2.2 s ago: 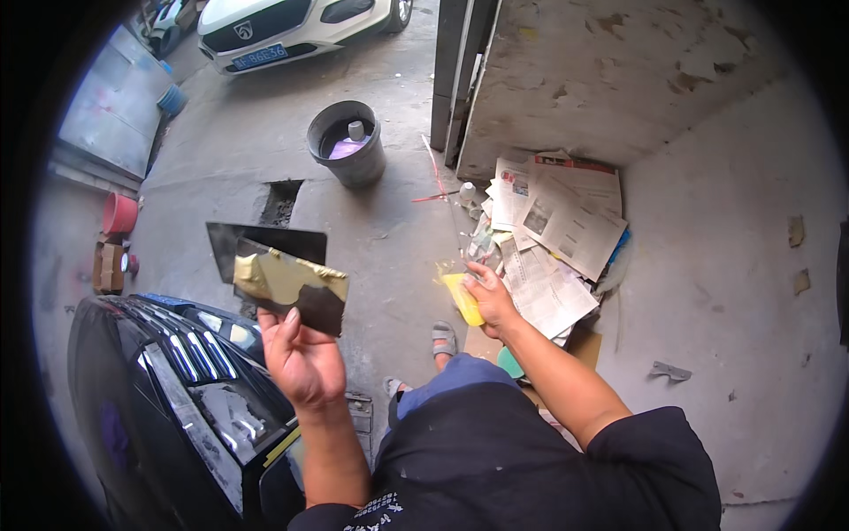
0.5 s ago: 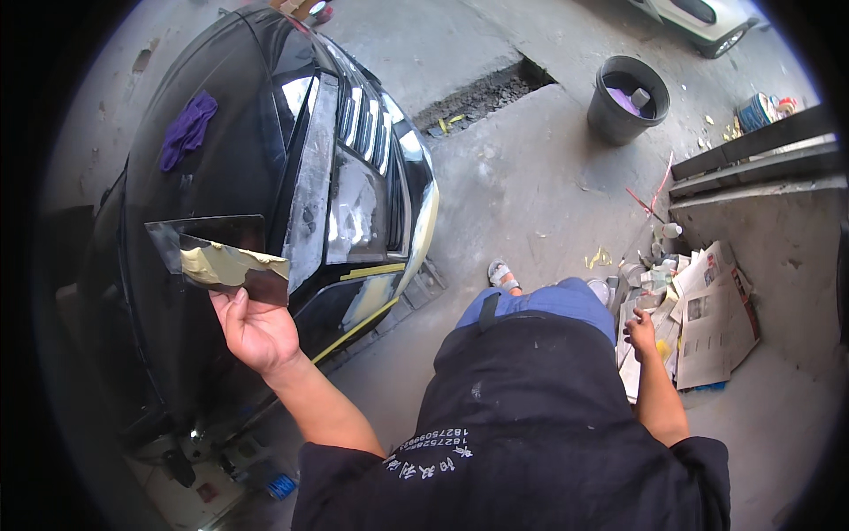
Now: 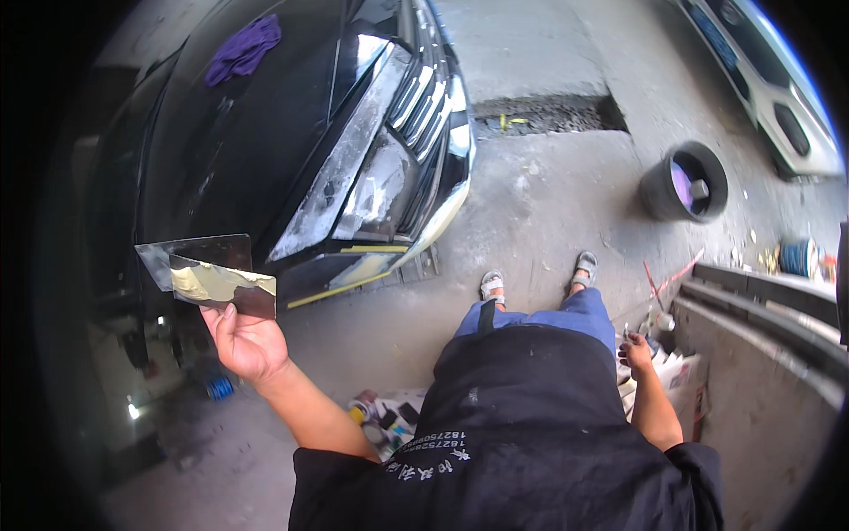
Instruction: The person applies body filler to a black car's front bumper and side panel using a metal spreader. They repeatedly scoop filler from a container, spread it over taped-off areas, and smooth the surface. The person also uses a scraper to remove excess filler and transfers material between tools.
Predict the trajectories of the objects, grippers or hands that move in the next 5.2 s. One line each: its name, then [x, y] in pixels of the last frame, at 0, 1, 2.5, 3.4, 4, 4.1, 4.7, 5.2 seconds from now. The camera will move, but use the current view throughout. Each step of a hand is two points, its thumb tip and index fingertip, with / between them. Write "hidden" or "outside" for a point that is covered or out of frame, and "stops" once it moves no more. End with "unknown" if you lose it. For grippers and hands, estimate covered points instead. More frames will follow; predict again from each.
metal filler palette blade: [224, 287] [335, 413] [270, 405] [287, 361] [306, 366] [304, 366] [298, 369] [296, 369]
metal spreader: [192, 252] [382, 318] [260, 375] [351, 349] [342, 319] [334, 318] [302, 322] [277, 320]
left hand: [230, 313]/[203, 273] [343, 433]/[316, 400] [275, 417]/[264, 401] [281, 370]/[284, 350] [301, 371]/[307, 361] [299, 371]/[304, 361] [294, 371]/[298, 359] [291, 370]/[296, 360]
right hand: [623, 344]/[627, 334] [382, 316]/[361, 253] [269, 391]/[253, 367] [355, 356]/[360, 331] [342, 337]/[350, 317] [335, 336]/[340, 318] [302, 336]/[308, 318] [280, 327]/[280, 317]

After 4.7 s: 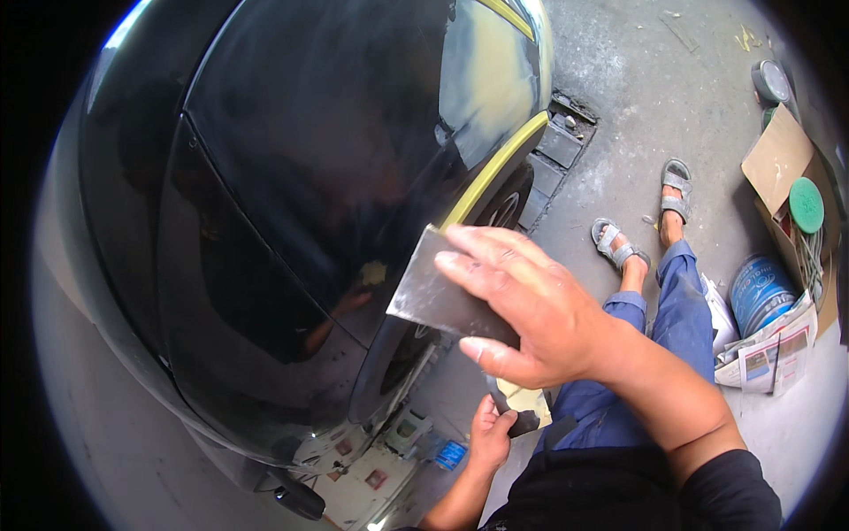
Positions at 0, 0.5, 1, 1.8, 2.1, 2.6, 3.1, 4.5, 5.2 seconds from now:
metal filler palette blade: [523, 405] [518, 406] [514, 398] [514, 396] [513, 395] [517, 391] [519, 391] [515, 389] [524, 395]
metal spreader: [444, 292] [363, 341] [430, 286] [462, 34] [458, 51] [455, 72] [491, 91] [410, 188] [401, 184]
right hand: [479, 335]/[452, 259] [406, 356]/[337, 319] [459, 329]/[437, 249] [484, 80]/[461, 23] [482, 98]/[456, 40] [474, 131]/[449, 73] [513, 155]/[494, 88] [434, 268]/[388, 231] [427, 267]/[392, 206]

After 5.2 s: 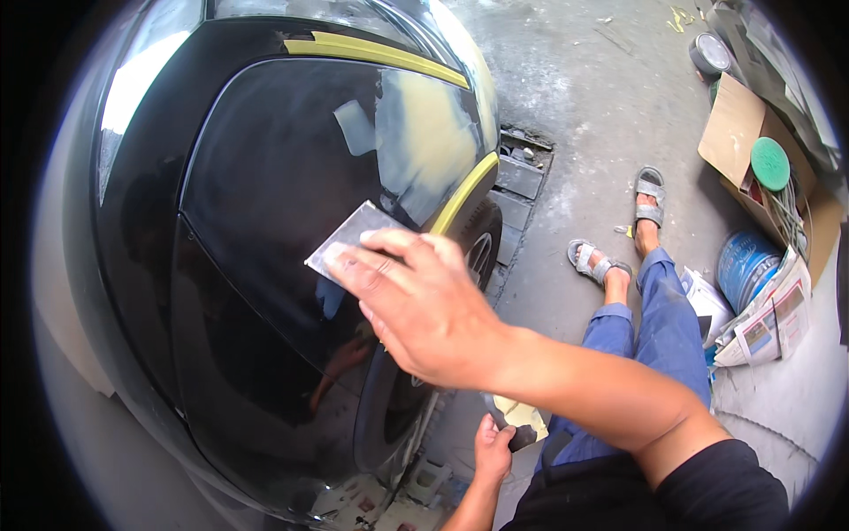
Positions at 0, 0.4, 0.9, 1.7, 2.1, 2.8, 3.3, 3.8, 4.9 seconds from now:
metal filler palette blade: [520, 419] [519, 418] [518, 410] [517, 412] [516, 411] [534, 400] [526, 390] [485, 517] outside
metal spreader: [356, 244] [442, 275] [463, 241] [431, 234] [429, 235] [512, 234] [601, 365] [594, 493] outside
left hand: [513, 427]/[508, 406] [515, 424]/[510, 403] [517, 423]/[513, 401] [517, 424]/[510, 403] [515, 422]/[511, 402] [533, 415]/[526, 392] [536, 415]/[507, 355] outside/[439, 489] outside
right hand: [388, 309]/[349, 263] [453, 328]/[432, 290] [479, 289]/[456, 251] [444, 275]/[422, 254] [441, 280]/[418, 257] [537, 282]/[512, 247] [633, 411]/[592, 369] [649, 500]/outside outside

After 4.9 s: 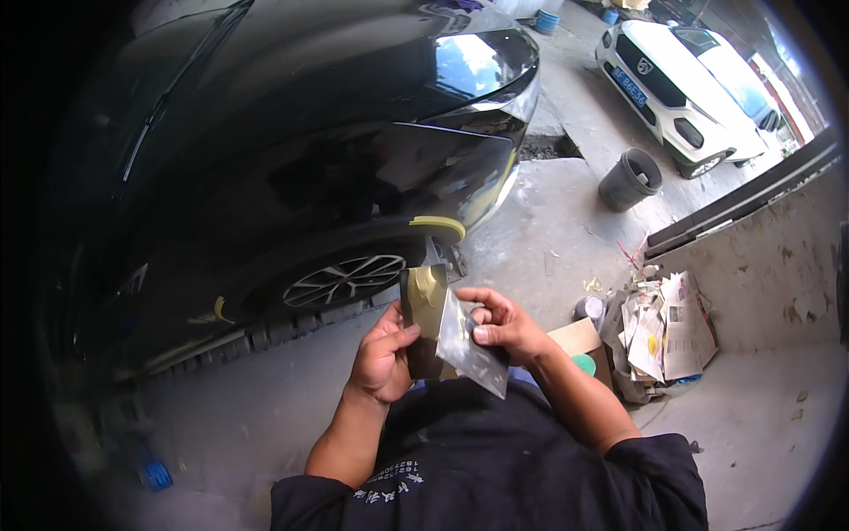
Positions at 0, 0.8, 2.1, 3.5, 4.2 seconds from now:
metal filler palette blade: [424, 319] [437, 256] [474, 248] [499, 276] [540, 274]
metal spreader: [471, 345] [517, 315] [545, 256] [593, 257] [572, 299]
left hand: [415, 326]/[421, 292] [444, 288]/[413, 247] [468, 283]/[481, 248] [487, 290]/[484, 244] [557, 299]/[514, 244]
right hand: [478, 334]/[460, 293] [532, 313]/[528, 270] [563, 248]/[556, 185] [582, 274]/[585, 231] [559, 292]/[587, 240]

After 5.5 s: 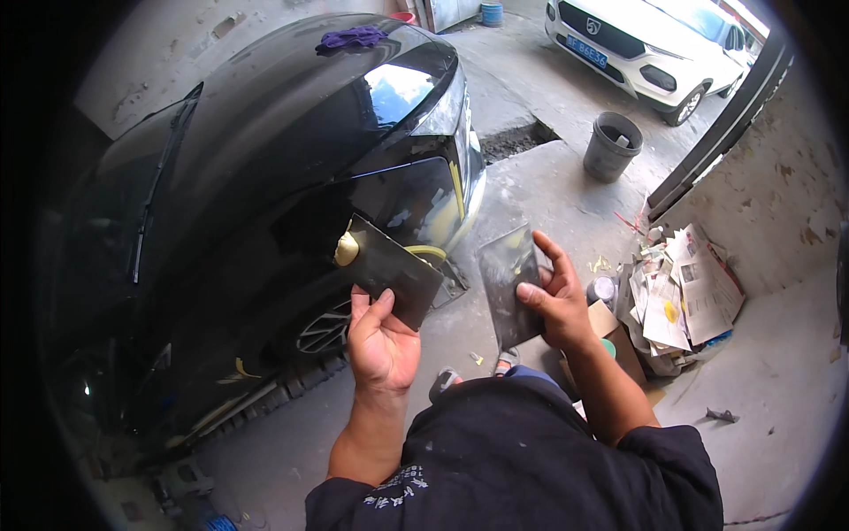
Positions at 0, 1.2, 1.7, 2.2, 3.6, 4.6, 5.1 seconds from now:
metal filler palette blade: [389, 271] [369, 257] [371, 246] [368, 247] [347, 258] [372, 237] [382, 241]
metal spreader: [511, 285] [429, 360] [417, 345] [414, 355] [453, 326] [480, 278] [462, 292]
left hand: [388, 295]/[371, 257] [374, 272]/[403, 237] [368, 270]/[395, 239] [356, 286]/[399, 240] [344, 292]/[310, 261] [386, 270]/[345, 234] [391, 266]/[361, 226]
right hand: [521, 291]/[531, 238] [440, 358]/[417, 292] [423, 334]/[401, 262] [420, 331]/[401, 260] [462, 318]/[455, 260] [488, 285]/[508, 220] [473, 297]/[484, 232]

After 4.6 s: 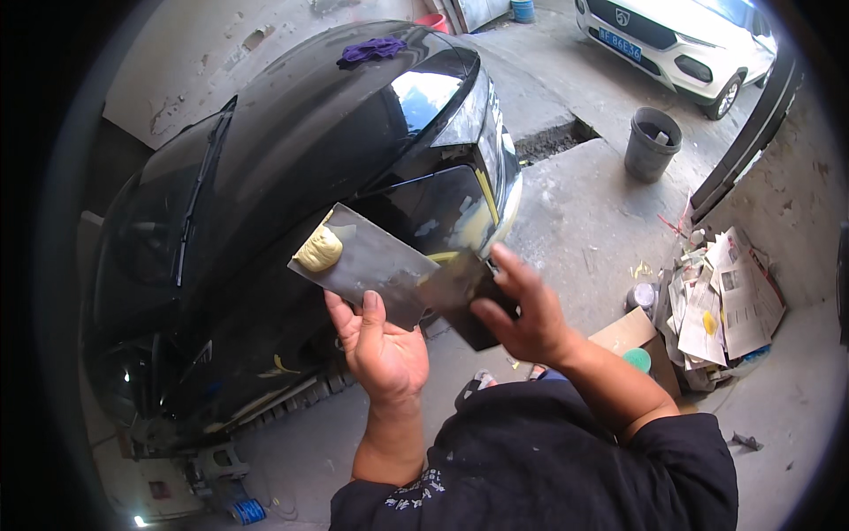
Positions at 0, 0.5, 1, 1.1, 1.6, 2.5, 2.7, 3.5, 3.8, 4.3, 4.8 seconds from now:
metal filler palette blade: [363, 263] [375, 265] [353, 266] [363, 263] [364, 265] [383, 277] [350, 280] [361, 296] [364, 290] [370, 303] [380, 333]
metal spreader: [468, 300] [445, 315] [470, 303] [460, 298] [454, 270] [481, 277] [459, 335] [441, 347] [422, 330] [429, 341] [436, 334]
left hand: [373, 294]/[342, 259] [380, 289]/[359, 251] [363, 291]/[331, 255] [372, 290]/[338, 252] [376, 290]/[346, 254] [365, 295]/[366, 260] [354, 309]/[327, 270] [393, 368]/[363, 296] [405, 356]/[377, 302] [399, 352]/[379, 307] [396, 360]/[389, 324]
right hand: [480, 306]/[495, 243] [462, 318]/[463, 258] [484, 308]/[498, 249] [474, 313]/[478, 256] [465, 296]/[468, 235] [493, 278]/[479, 215] [468, 330]/[468, 268] [450, 342]/[439, 281] [430, 324]/[420, 258] [440, 335]/[432, 256] [447, 327]/[434, 247]

